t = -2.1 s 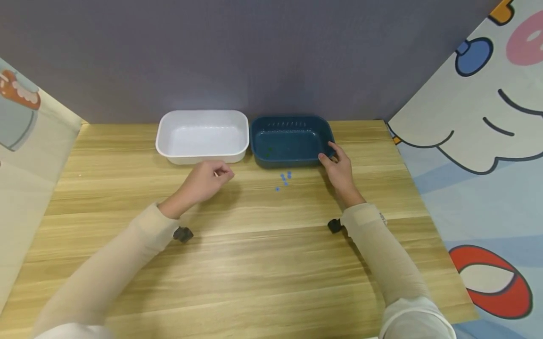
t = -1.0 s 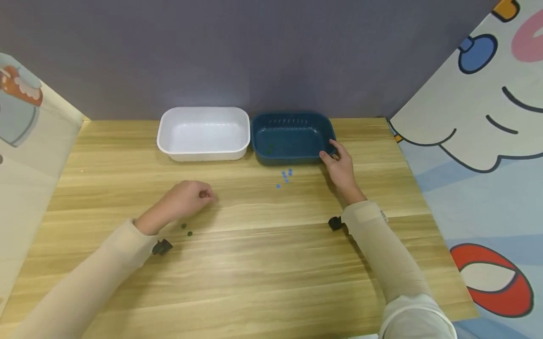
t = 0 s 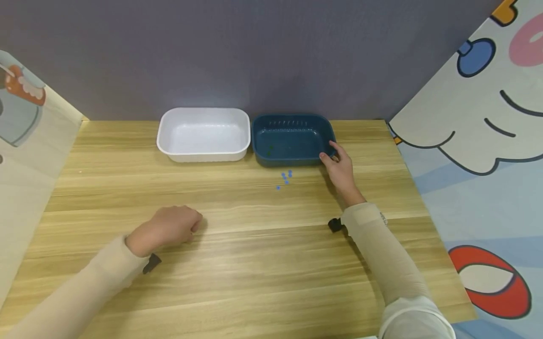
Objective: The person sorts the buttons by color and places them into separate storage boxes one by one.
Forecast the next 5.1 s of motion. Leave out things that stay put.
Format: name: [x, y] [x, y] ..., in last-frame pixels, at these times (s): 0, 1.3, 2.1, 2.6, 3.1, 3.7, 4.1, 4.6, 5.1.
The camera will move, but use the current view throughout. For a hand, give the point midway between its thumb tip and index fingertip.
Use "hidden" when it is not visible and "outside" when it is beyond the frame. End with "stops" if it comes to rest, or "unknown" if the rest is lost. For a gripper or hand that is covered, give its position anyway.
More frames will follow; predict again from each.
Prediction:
dark green button: hidden hidden hidden hidden [227, 212] [237, 204] [243, 199] [251, 189] [253, 178]
left hand: [191, 239] [189, 239] [198, 237] [211, 229] [227, 214] [239, 208] [245, 202] [252, 192] [255, 180]

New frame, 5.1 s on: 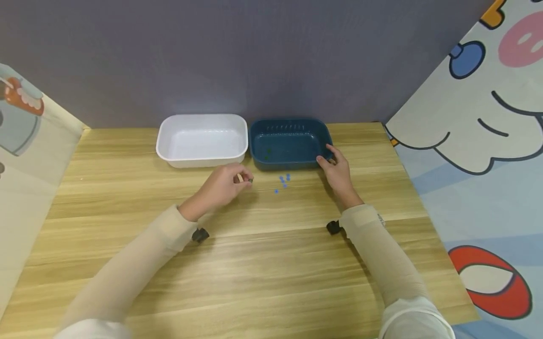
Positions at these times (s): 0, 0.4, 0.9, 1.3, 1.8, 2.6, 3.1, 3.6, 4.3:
dark green button: [251, 182] [257, 171] [264, 163] [269, 157] hidden hidden hidden hidden hidden
left hand: [253, 183] [260, 174] [267, 164] [271, 158] [275, 149] [262, 149] [256, 156] [253, 169] [227, 189]

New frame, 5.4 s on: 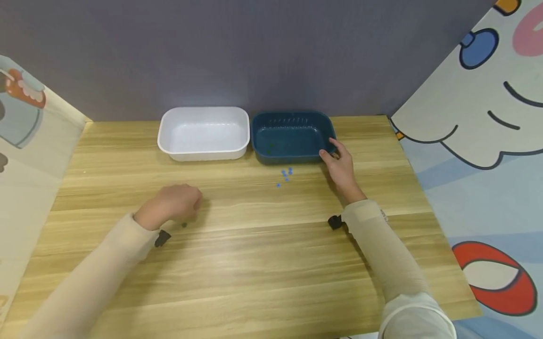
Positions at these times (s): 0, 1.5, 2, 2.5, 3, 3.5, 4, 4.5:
dark green button: [184, 225] hidden hidden [224, 190] [238, 181] [254, 170] [261, 159] [267, 150]
left hand: [192, 216] [192, 219] [207, 209] [225, 193] [239, 183] [255, 173] [264, 161] [270, 152]

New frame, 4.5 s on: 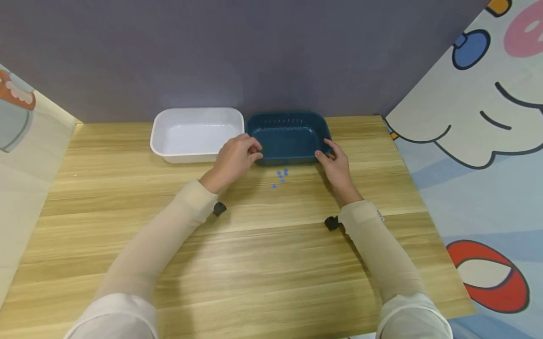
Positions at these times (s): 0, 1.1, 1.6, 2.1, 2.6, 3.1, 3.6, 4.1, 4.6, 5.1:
left hand: [264, 154] [265, 144] [251, 152] [246, 162] [237, 163] [230, 169] [218, 177] [183, 198] [163, 214] [164, 214]

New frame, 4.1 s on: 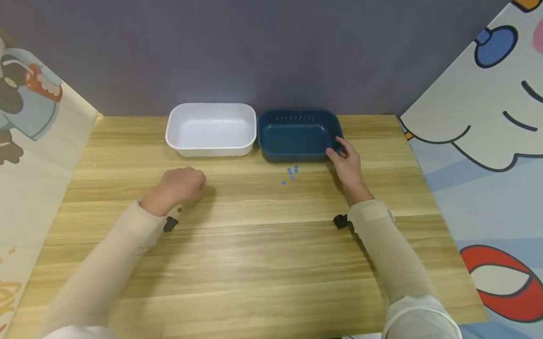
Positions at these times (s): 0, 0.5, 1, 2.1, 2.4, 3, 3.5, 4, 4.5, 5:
dark green button: [180, 210] hidden hidden hidden hidden [219, 186] [232, 180] [245, 171] [255, 156] [268, 145]
left hand: [196, 192] [176, 207] [176, 207] [175, 207] [193, 198] [218, 188] [231, 180] [246, 170] [255, 156] [269, 143]

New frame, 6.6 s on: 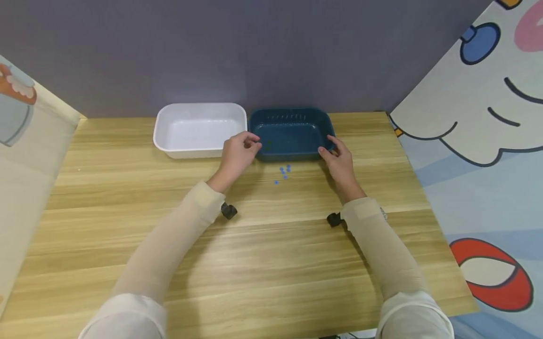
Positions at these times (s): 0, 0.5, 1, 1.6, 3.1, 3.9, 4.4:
white plastic storage box: [200, 130] [200, 130] [200, 130] [200, 130] [201, 131] [199, 138] [194, 147]
left hand: [262, 141] [246, 160] [242, 160] [177, 139] [166, 133] [160, 143] [155, 151]
right hand: [328, 140] [326, 140] [326, 138] [334, 137] [295, 171] stops

